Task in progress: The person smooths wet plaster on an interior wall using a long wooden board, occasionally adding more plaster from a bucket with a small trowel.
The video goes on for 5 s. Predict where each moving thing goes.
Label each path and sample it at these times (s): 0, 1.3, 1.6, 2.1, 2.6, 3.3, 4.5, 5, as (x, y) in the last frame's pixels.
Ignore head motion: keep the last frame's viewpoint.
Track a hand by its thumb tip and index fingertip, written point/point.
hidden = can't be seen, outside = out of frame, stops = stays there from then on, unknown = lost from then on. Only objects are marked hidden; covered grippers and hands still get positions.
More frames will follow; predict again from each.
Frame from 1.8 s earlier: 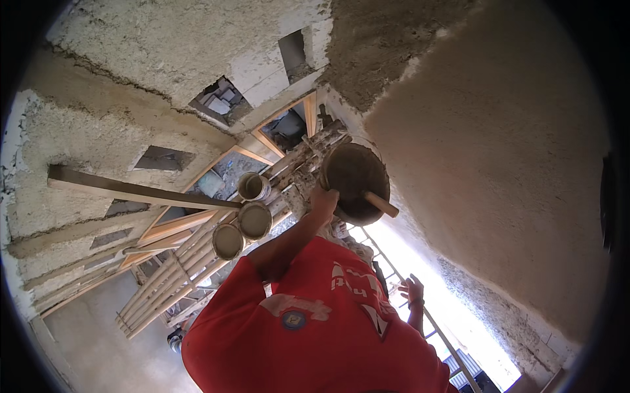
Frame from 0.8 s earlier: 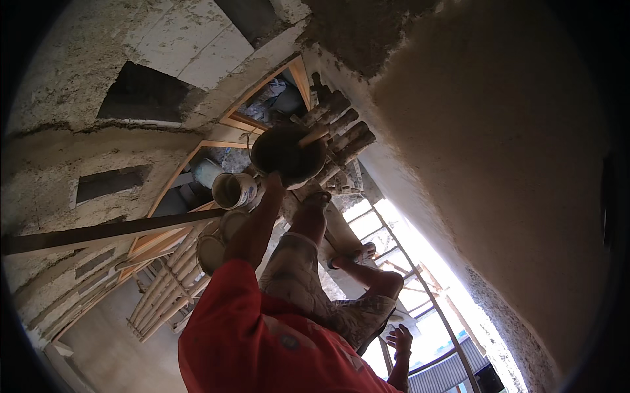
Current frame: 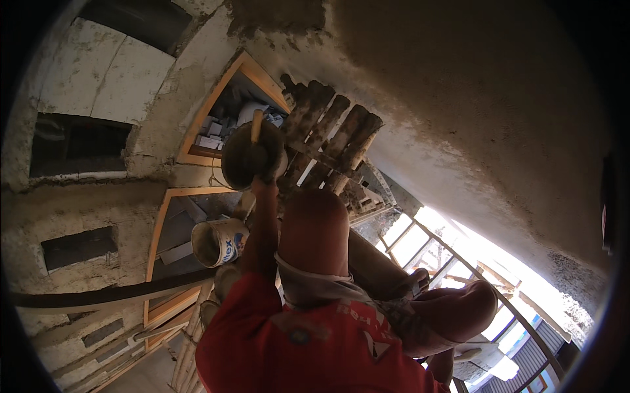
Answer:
small wooden-handled trowel: (255, 138) (257, 137) (252, 125) (224, 131) (230, 142) stops
long wooden board: (113, 294) (113, 294) (113, 294) (113, 294) (113, 294) (115, 294) (28, 264) hidden
left hand: (274, 174)/(264, 170) (269, 160)/(250, 155) (260, 114)/(248, 105) (233, 120)/(225, 111) (223, 134)/(194, 127) (93, 289)/(94, 306) unknown
right hand: (440, 311)/(438, 308) (456, 326)/(462, 320) (455, 308)/(459, 300) (456, 304)/(461, 295) (468, 266)/(470, 255) (477, 212)/(477, 200) (484, 157)/(481, 130) unknown

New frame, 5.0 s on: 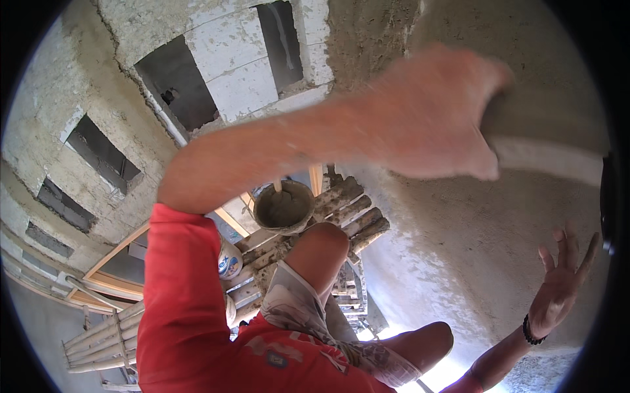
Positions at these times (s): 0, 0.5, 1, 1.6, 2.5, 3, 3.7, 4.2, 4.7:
long wooden board: (522, 154) (484, 294) (462, 291) (430, 239) (432, 210) (434, 220) (440, 209) (434, 212) (439, 195)
left hand: (486, 163)/(487, 110) (482, 324)/(500, 308) (410, 235)/(422, 237) (389, 191)/(381, 200) (389, 164)/(381, 168) (385, 166)/(378, 170) (394, 157)/(384, 162) (392, 164)/(381, 168) (392, 141)/(382, 144)
right hand: (557, 304)/(585, 232) (541, 366)/(547, 350) (525, 350)/(527, 338) (481, 289)/(477, 285) (491, 274)/(485, 269) (481, 287)/(486, 284) (497, 284)/(495, 280) (493, 286)/(490, 282) (498, 277)/(497, 273)

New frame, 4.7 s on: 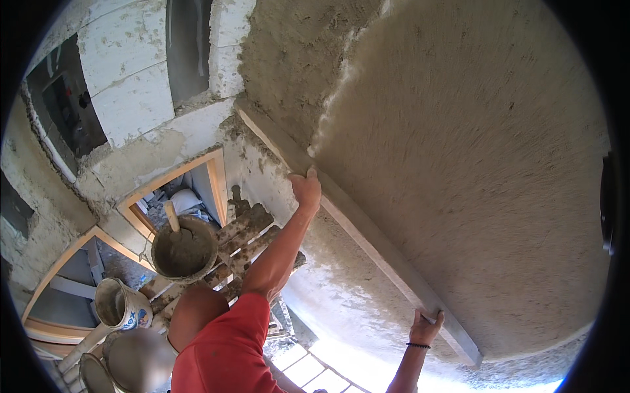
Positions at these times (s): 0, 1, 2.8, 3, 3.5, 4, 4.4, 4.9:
long wooden board: (368, 235) (374, 233) (416, 234) (407, 237) (423, 222) (435, 216) (443, 214) (458, 202)
left hand: (312, 169)/(299, 171) (320, 155)/(302, 157) (373, 180)/(359, 175) (367, 187)/(352, 180) (387, 169)/(370, 166) (396, 157)/(378, 156) (403, 154)/(385, 155) (424, 140)/(405, 143)
right hand: (439, 310)/(436, 304) (449, 310)/(440, 301) (476, 325)/(490, 309) (475, 325)/(485, 310) (485, 325)/(497, 308) (495, 322)/(508, 304) (503, 321)/(517, 303) (515, 319)/(528, 301)

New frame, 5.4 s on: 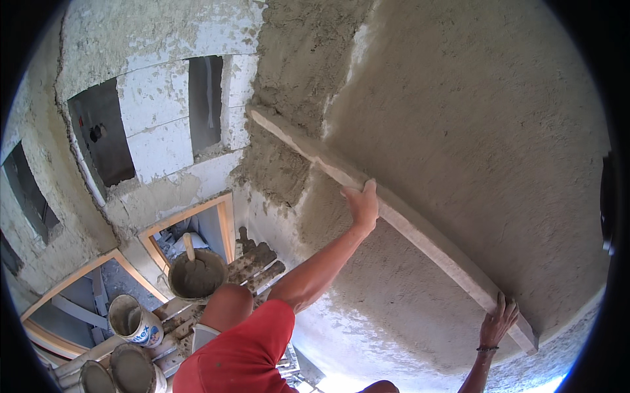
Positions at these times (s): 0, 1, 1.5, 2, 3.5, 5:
long wooden board: (411, 224) (434, 193) (448, 181) (460, 176) (495, 264) (449, 104)
left hand: (372, 179)/(359, 183) (391, 144)/(375, 150) (402, 128)/(385, 135) (415, 119)/(396, 128) (445, 223)/(421, 233) (272, 211)/(287, 224)
right hand: (498, 312)/(505, 294) (514, 302)/(525, 280) (527, 291)/(538, 270) (536, 289)/(547, 268) unknown

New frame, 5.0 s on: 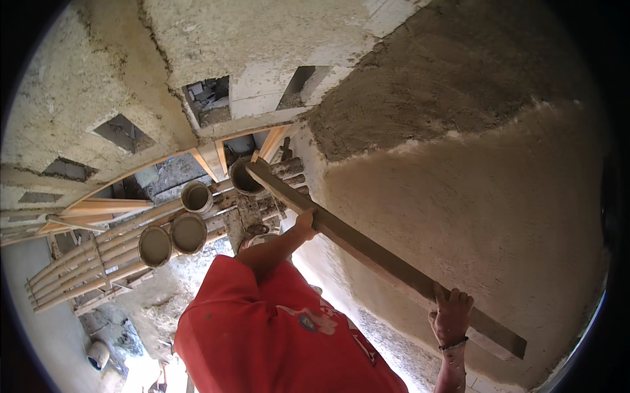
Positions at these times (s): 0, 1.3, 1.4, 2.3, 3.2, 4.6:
long wooden board: (360, 247) (360, 293) (362, 295) (355, 272) (389, 216) (445, 207)
left hand: (316, 208)/(319, 210) (367, 275)/(367, 272) (369, 277)/(370, 274) (346, 219)/(343, 223) (378, 164)/(373, 164) (443, 145)/(438, 140)
right hand: (437, 312)/(440, 285) (381, 363)/(386, 369) (380, 365)/(385, 369) (372, 331)/(383, 336) (404, 290)/(413, 290) (451, 309)/(450, 300)

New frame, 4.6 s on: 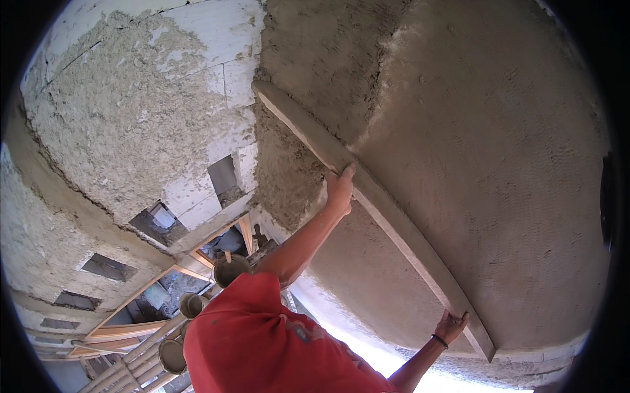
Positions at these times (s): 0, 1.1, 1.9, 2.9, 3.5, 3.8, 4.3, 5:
long wooden board: (396, 224) (370, 257) (372, 243) (381, 244) (387, 239) (382, 244) (394, 237) (402, 248)
left hand: (351, 167)/(348, 163) (329, 212)/(329, 214) (337, 197)/(334, 197) (338, 194)/(334, 191) (343, 185)/(338, 185) (340, 190)/(335, 189) (349, 181)/(346, 178) (362, 199)/(356, 199)
right hand: (469, 315)/(464, 306) (437, 319)/(436, 316) (454, 320)/(451, 317) (456, 319)/(451, 311) (457, 315)/(455, 312) (456, 316)/(454, 310) (464, 318)/(461, 309) (480, 334)/(477, 325)

